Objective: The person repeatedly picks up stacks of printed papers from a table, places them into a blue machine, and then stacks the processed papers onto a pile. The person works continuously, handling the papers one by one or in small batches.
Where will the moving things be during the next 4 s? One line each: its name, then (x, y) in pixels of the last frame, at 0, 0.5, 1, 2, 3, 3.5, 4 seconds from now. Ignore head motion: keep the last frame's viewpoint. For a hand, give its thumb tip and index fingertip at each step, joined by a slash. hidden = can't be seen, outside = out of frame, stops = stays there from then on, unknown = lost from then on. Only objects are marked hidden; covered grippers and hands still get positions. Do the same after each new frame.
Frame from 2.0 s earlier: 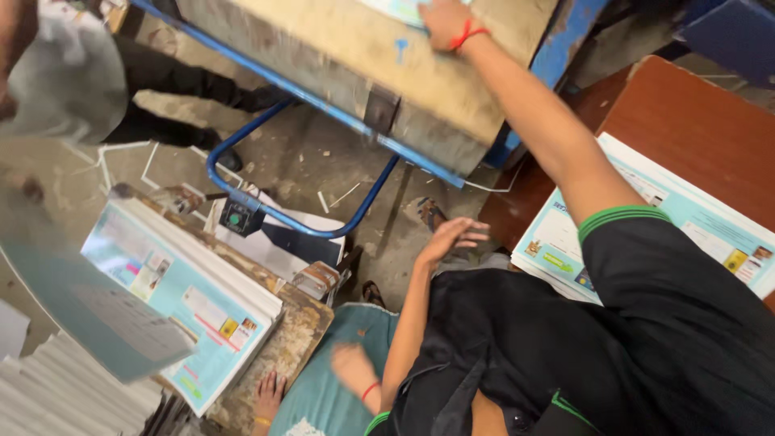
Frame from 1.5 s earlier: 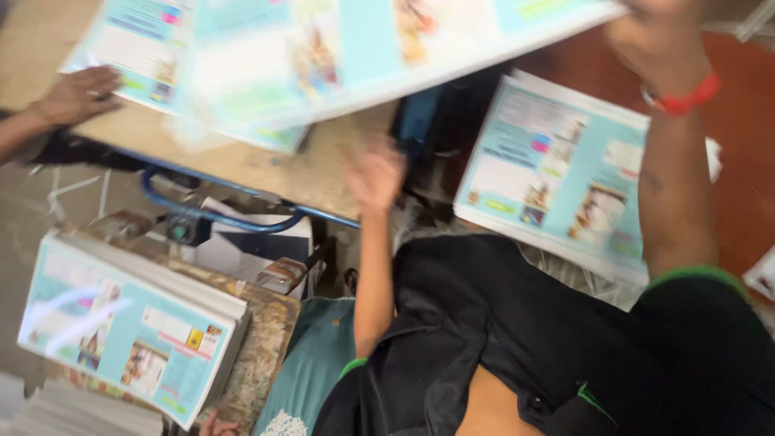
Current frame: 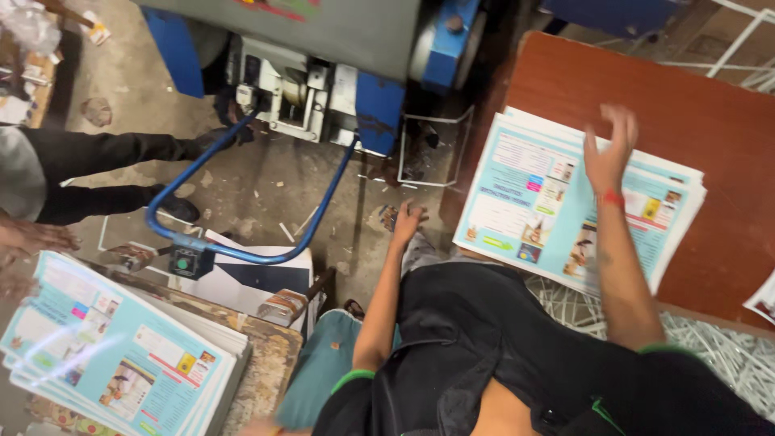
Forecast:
light blue printed sheet: hidden (298, 12) (407, 85) (591, 210) (586, 154) (586, 154) hidden
light blue printed sheet: (115, 349) (115, 349) (115, 349) hidden (254, 4) (506, 140) (581, 213)
left hand: (423, 203)/(416, 193) (408, 202)/(418, 195) (313, 172)/(341, 141) (491, 204)/(468, 188) (411, 193)/(427, 186) (348, 179)/(374, 159) (487, 187)/(479, 183)
right hand: (588, 131)/(602, 110) (351, 39)/(341, 26) unknown

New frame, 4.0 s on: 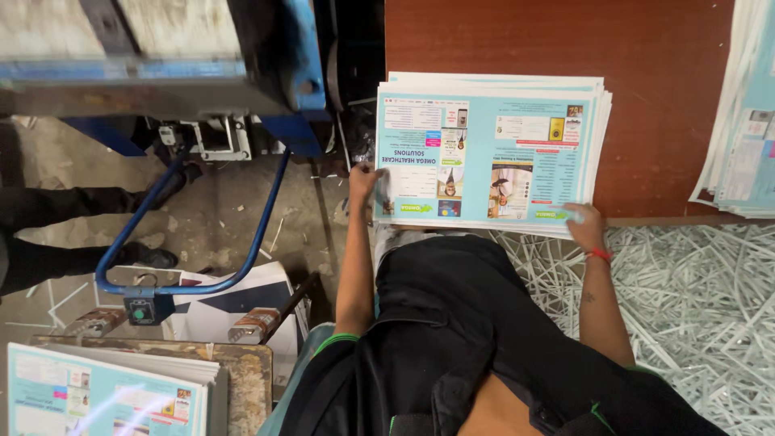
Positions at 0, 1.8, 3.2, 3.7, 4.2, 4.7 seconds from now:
light blue printed sheet: (482, 160) (402, 143) hidden hidden hidden hidden
light blue printed sheet: hidden (165, 81) (402, 124) (402, 124) (402, 124) hidden
light blue printed sheet: (107, 397) (107, 397) hidden hidden (202, 70) (482, 140)
left hand: (384, 166)/(379, 164) (193, 205)/(202, 169) (343, 192)/(347, 193) (315, 191)/(330, 184) (204, 183)/(227, 149) (380, 171)/(380, 155)
right hand: (565, 213)/(565, 195) outside (482, 76)/(486, 51) unknown

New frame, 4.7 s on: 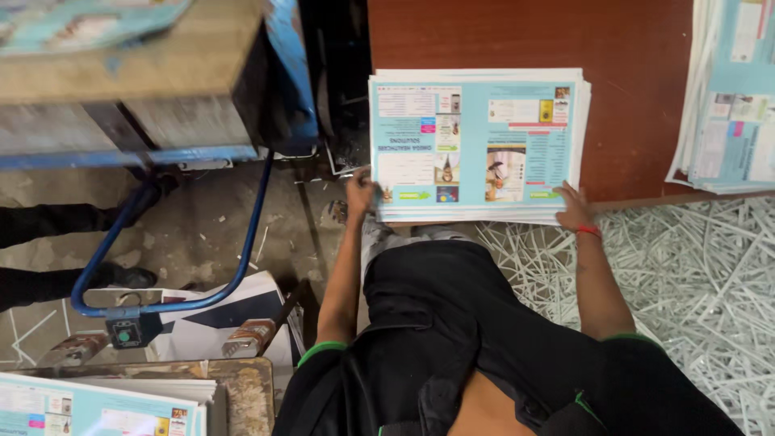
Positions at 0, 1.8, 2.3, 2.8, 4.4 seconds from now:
light blue printed sheet: (475, 145) (361, 151) (361, 151) hidden hidden
light blue printed sheet: (85, 22) hidden (441, 88) (476, 135) (427, 129)
light blue printed sheet: (97, 409) (97, 409) (97, 409) hidden (179, 42)
left hand: (375, 179)/(375, 163) (229, 203)/(257, 177) (344, 172)/(343, 162) (390, 191)/(359, 184) (187, 200)/(209, 156)

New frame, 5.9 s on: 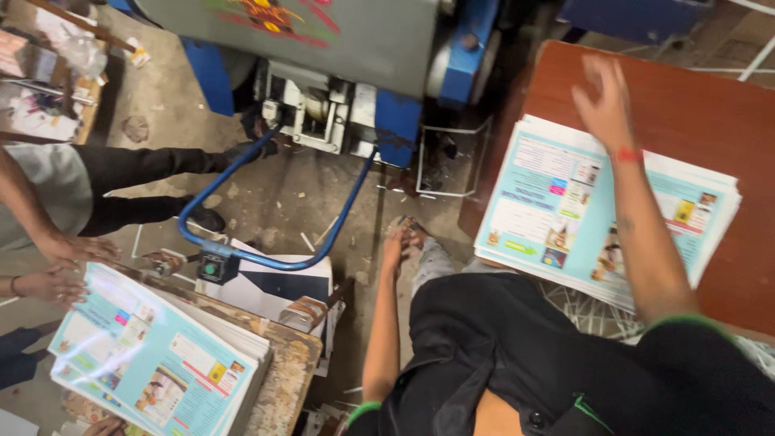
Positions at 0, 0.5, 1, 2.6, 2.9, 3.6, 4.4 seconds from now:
light blue printed sheet: hidden (280, 29) hidden (538, 144) (538, 144) (538, 144) hidden
light blue printed sheet: (151, 357) (151, 357) (151, 357) hidden hidden (615, 166) (620, 213)
left hand: (402, 225)/(410, 223) (407, 211)/(419, 204) (328, 191)/(354, 156) (428, 229)/(432, 227) (467, 224)/(474, 213) (451, 194)/(468, 184) (486, 203)/(480, 199)
right hand: (575, 93)/(583, 67) (357, 44)/(348, 34) unknown

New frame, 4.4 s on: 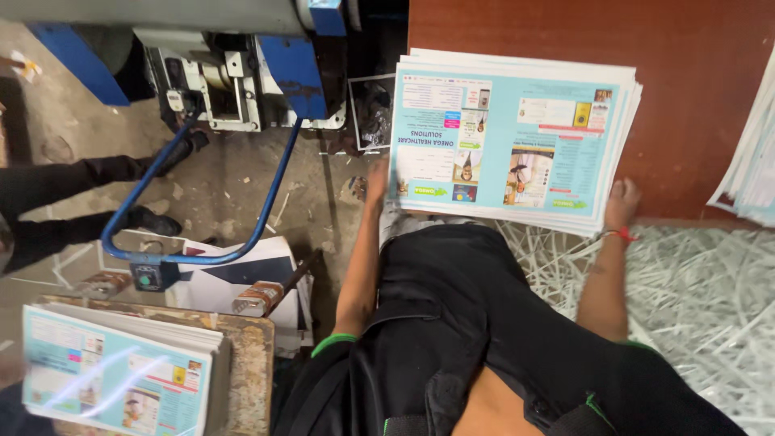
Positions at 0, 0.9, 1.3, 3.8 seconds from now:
light blue printed sheet: (506, 143) (446, 79) (446, 79) hidden
light blue printed sheet: hidden (203, 24) (263, 7) (463, 129)
left hand: (397, 161)/(395, 158) (322, 153)/(348, 144) (257, 144)/(283, 118) (264, 158)/(277, 137)
right hand: (599, 177)/(615, 172) (229, 18)/(228, 15) outside unknown

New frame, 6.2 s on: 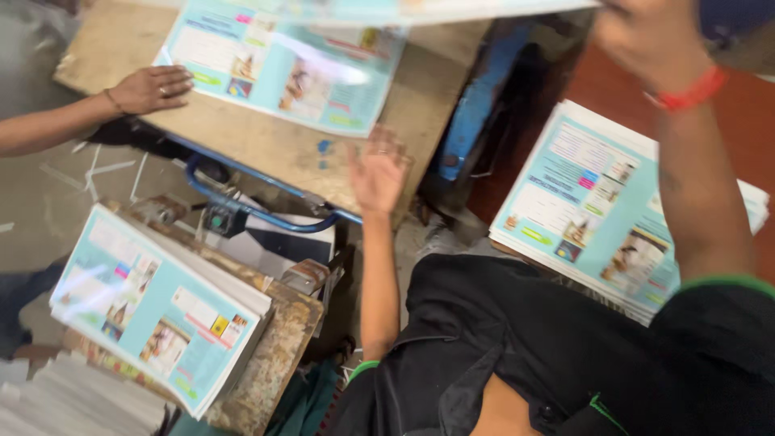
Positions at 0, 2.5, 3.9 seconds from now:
light blue printed sheet: (412, 10) (643, 204) hidden
light blue printed sheet: (285, 67) (500, 49) (624, 213)
left hand: (347, 149)/(374, 125) (352, 153)/(397, 120) (464, 203)/(463, 202)
right hand: (590, 23)/(576, 14) (712, 69)/(682, 45) (679, 100)/(712, 70)

